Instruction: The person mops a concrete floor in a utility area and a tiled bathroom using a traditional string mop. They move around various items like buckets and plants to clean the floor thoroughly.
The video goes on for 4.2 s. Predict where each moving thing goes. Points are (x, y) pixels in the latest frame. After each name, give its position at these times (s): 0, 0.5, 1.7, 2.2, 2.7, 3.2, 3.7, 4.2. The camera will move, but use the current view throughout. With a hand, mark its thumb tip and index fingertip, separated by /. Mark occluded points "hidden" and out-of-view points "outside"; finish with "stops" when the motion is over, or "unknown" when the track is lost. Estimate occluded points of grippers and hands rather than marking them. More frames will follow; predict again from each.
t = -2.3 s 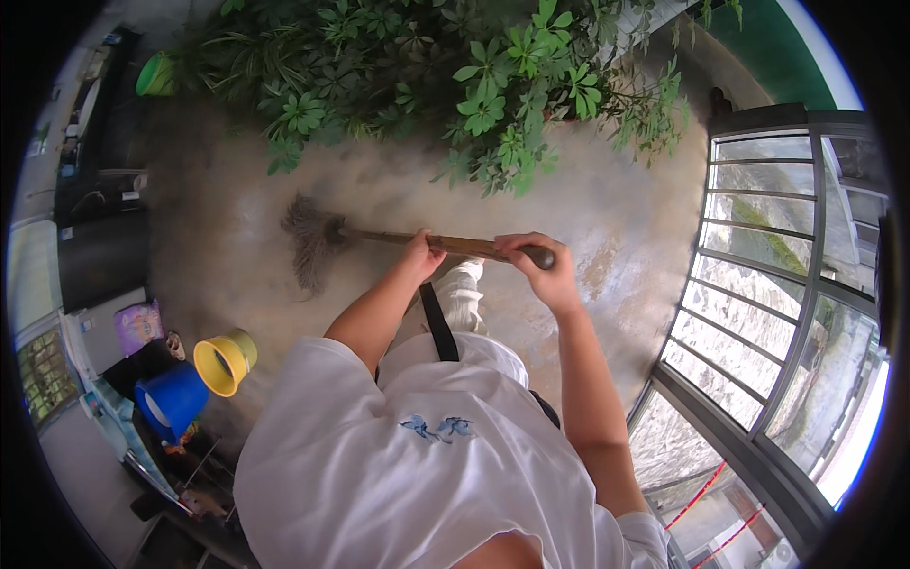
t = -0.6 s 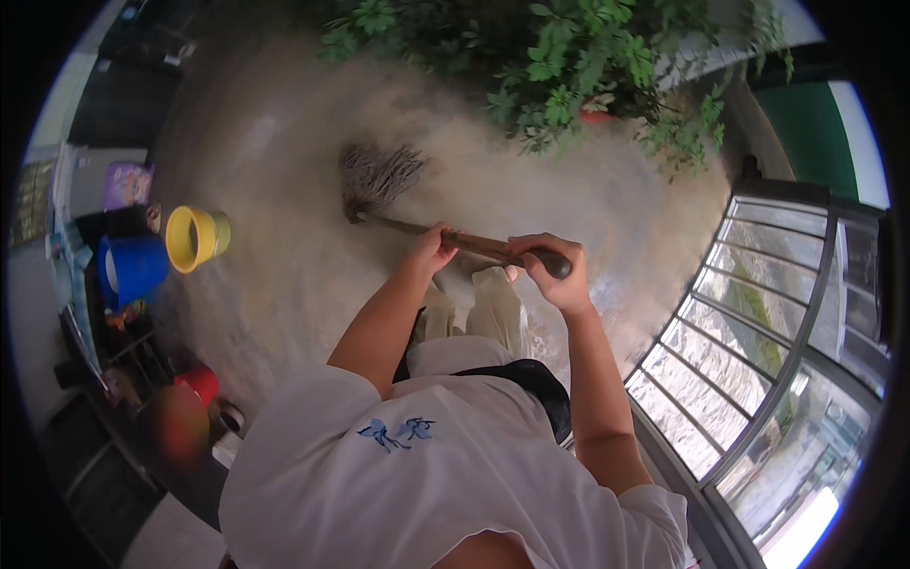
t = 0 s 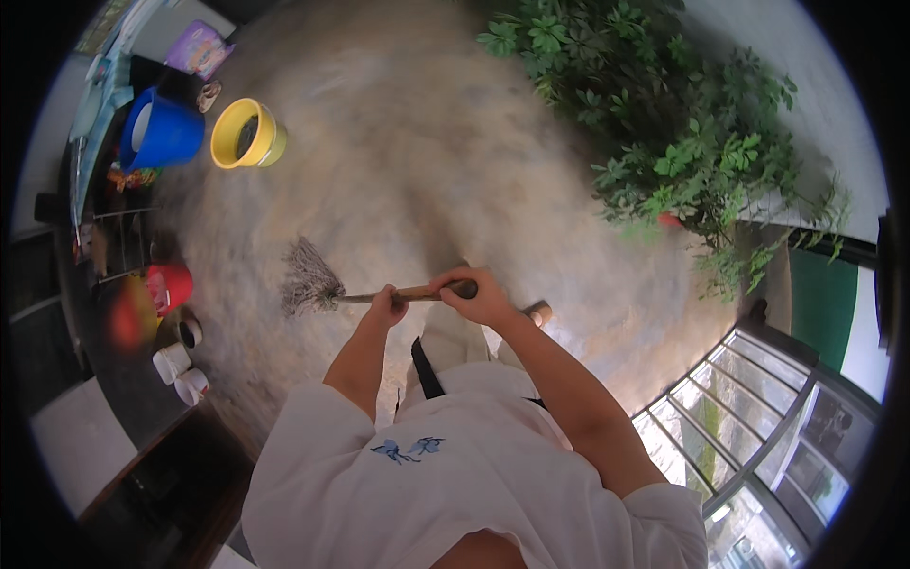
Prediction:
string mop with wooden handle: (363, 297) (550, 299) (523, 393) (366, 422) (475, 435) (632, 425) (561, 460) (400, 509)
left hand: (394, 287)/(392, 290) (535, 288)/(535, 295) (523, 362)/(520, 364) (391, 383)/(390, 387) (495, 394)/(493, 402) (628, 411)/(624, 412) (577, 433)/(573, 432) (426, 472)/(429, 470)
right hand: (447, 293)/(440, 290) (644, 375)/(643, 365) (554, 490)/(557, 485) (428, 463)/(423, 457) (558, 494)/(554, 493) (633, 507)/(637, 505) (551, 538)/(554, 538) outside

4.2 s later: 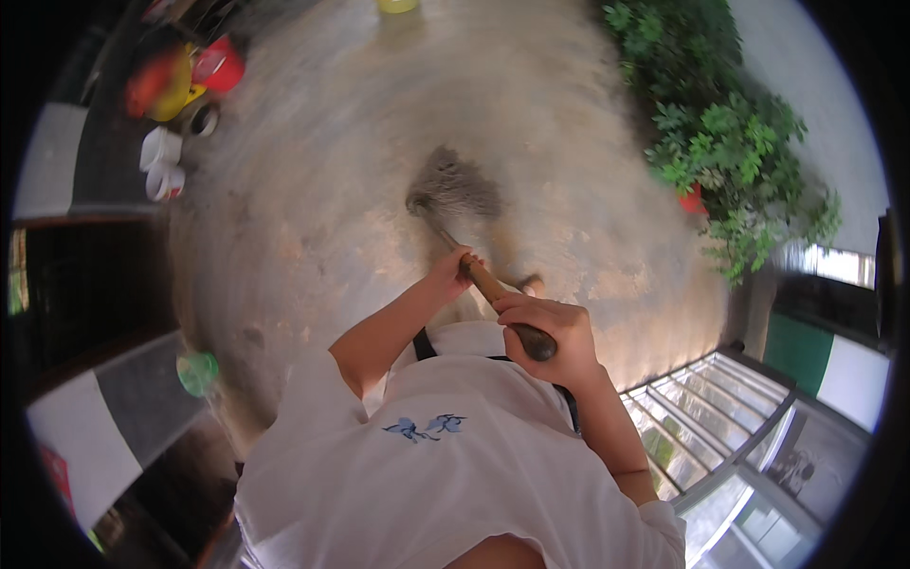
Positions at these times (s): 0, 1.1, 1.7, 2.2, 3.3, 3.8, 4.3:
string mop with wooden handle: (446, 239) (596, 333) (672, 331) (567, 359) (574, 402) (709, 365) (757, 331)
left hand: (471, 247)/(470, 252) (602, 327)/(602, 333) (658, 330)/(653, 333) (549, 341)/(548, 345) (568, 374)/(567, 375) (683, 365)/(681, 368) (731, 334)/(728, 334)
right hand: (513, 330)/(514, 319) (693, 396)/(693, 392) (665, 423)/(670, 419) (597, 467)/(599, 465) (662, 429)/(661, 429) (741, 430)/(744, 427) (758, 375)/(763, 374)

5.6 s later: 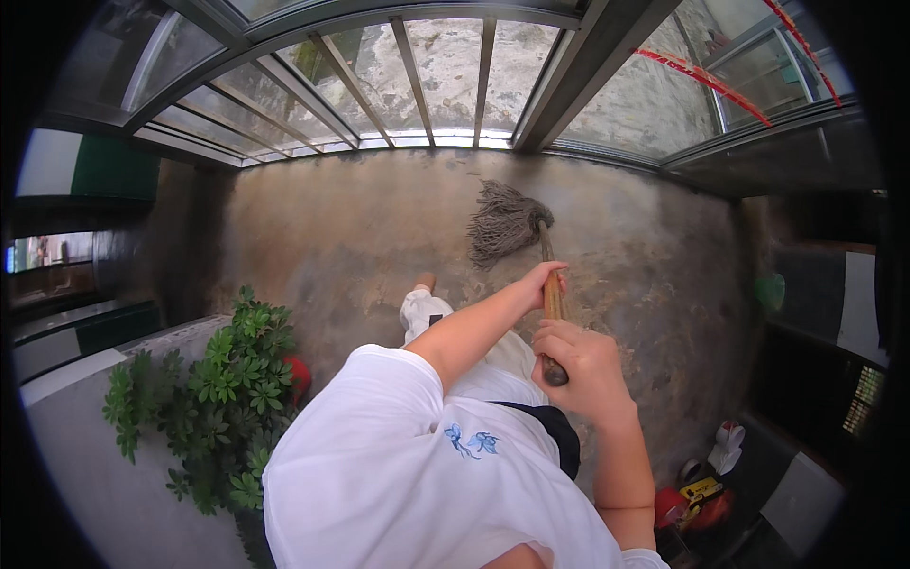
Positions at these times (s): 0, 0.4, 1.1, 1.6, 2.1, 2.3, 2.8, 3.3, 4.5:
string mop with wooden handle: (547, 255) (396, 178) (229, 194) (305, 223) (512, 247) (609, 250) (721, 263) (730, 312) (384, 278)
left hand: (564, 264)/(558, 271) (443, 196)/(433, 205) (263, 205)/(259, 213) (349, 219)/(351, 222) (531, 244)/(532, 250) (611, 263)/(611, 270) (702, 292)/(699, 296) (699, 336)/(698, 340) (428, 273)/(425, 275)
right hand: (548, 361)/(548, 351) (337, 288)/(329, 273) (224, 251)/(217, 244) (387, 227)/(388, 222) (615, 292)/(616, 289) (689, 327)/(692, 325) (744, 330)/(747, 329) (743, 359)/(744, 362) (505, 297)/(497, 307)

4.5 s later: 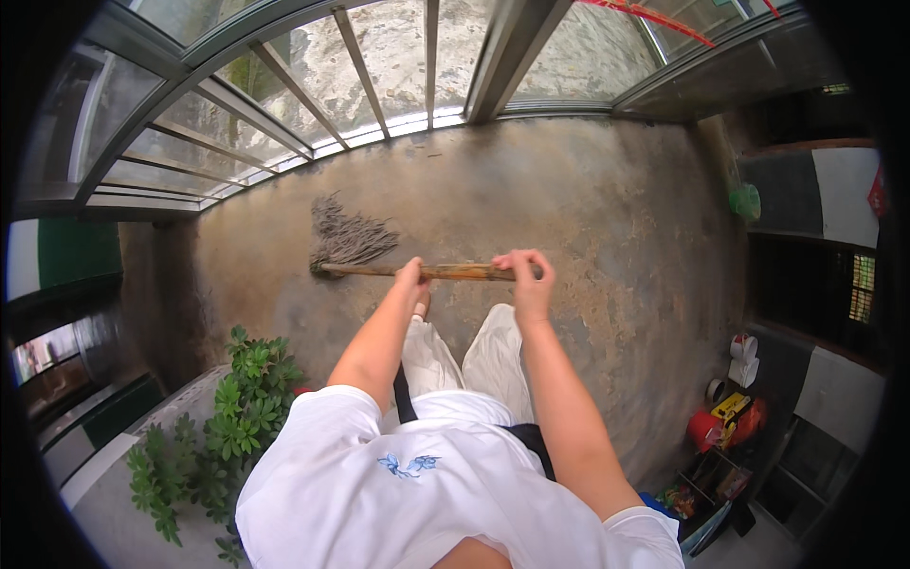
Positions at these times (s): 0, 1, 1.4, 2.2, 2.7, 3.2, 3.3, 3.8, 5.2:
string mop with wooden handle: (381, 270) (553, 387) (569, 432) (227, 400) (183, 344) (180, 283) (187, 271) (136, 288) (113, 354)
left hand: (421, 258)/(417, 261) (548, 369)/(548, 378) (559, 415)/(557, 424) (283, 373)/(292, 377) (220, 310)/(227, 312) (245, 233)/(252, 235) (261, 233)/(264, 238) (189, 251)/(190, 256) (138, 329)/(141, 329)
right hand: (515, 253)/(511, 264) (566, 505)/(565, 509) (533, 527)/(535, 528) (221, 498)/(222, 500) (205, 347)/(209, 348) (117, 289)/(127, 300) (125, 325)/(125, 325) (92, 349)/(88, 346) (71, 331)/(71, 323)

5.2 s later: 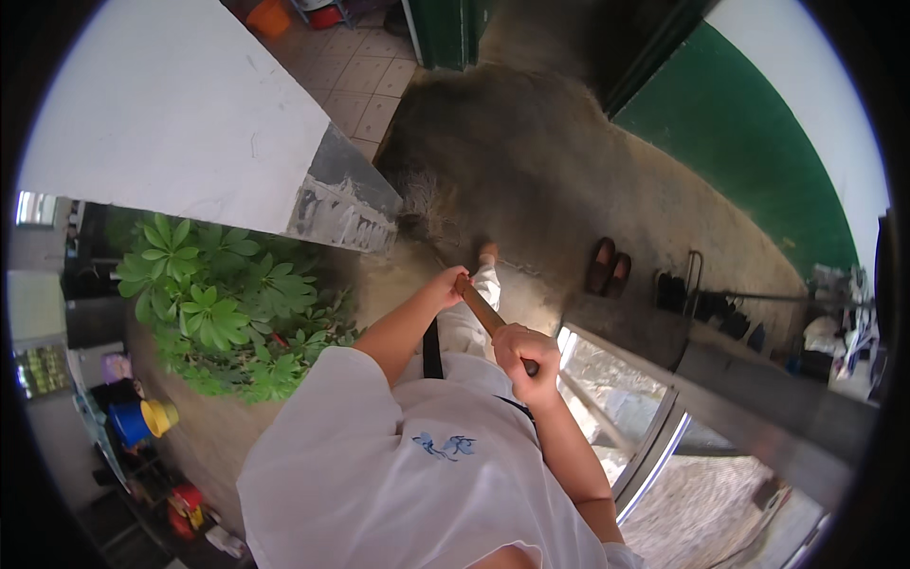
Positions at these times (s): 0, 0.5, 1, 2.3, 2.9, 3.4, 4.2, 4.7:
string mop with wooden handle: (444, 263) (465, 141) (552, 70) (522, 271) (576, 184) (581, 30) (593, 59) (622, 182)
left hand: (471, 266)/(468, 270) (500, 167)/(498, 172) (563, 85)/(562, 90) (506, 239)/(509, 239) (549, 178)/(550, 176) (570, 44)/(574, 45) (578, 91)/(582, 96) (593, 197)/(597, 201)
right hand: (511, 344)/(523, 358) (574, 68)/(588, 86) (645, 9)/(654, 15) (604, 162)/(608, 153) (594, 40)/(601, 41) outside (695, 62)/(690, 48) (715, 131)/(713, 118)

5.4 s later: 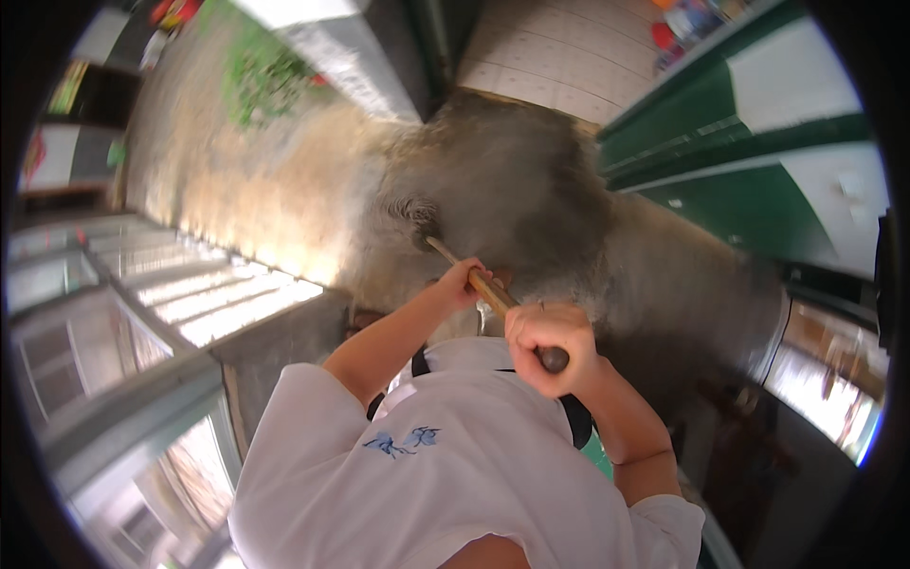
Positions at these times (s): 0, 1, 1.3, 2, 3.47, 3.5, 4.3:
string mop with wooden handle: (449, 256) (698, 293) (600, 326) (468, 525) outside outside outside
left hand: (482, 263)/(479, 266) (647, 306)/(642, 303) (557, 316)/(556, 313) (449, 484)/(449, 481) outside outside outside
right hand: (519, 342)/(533, 352) (652, 392)/(645, 400) (587, 427)/(574, 426) (423, 567)/(415, 565) outside outside outside

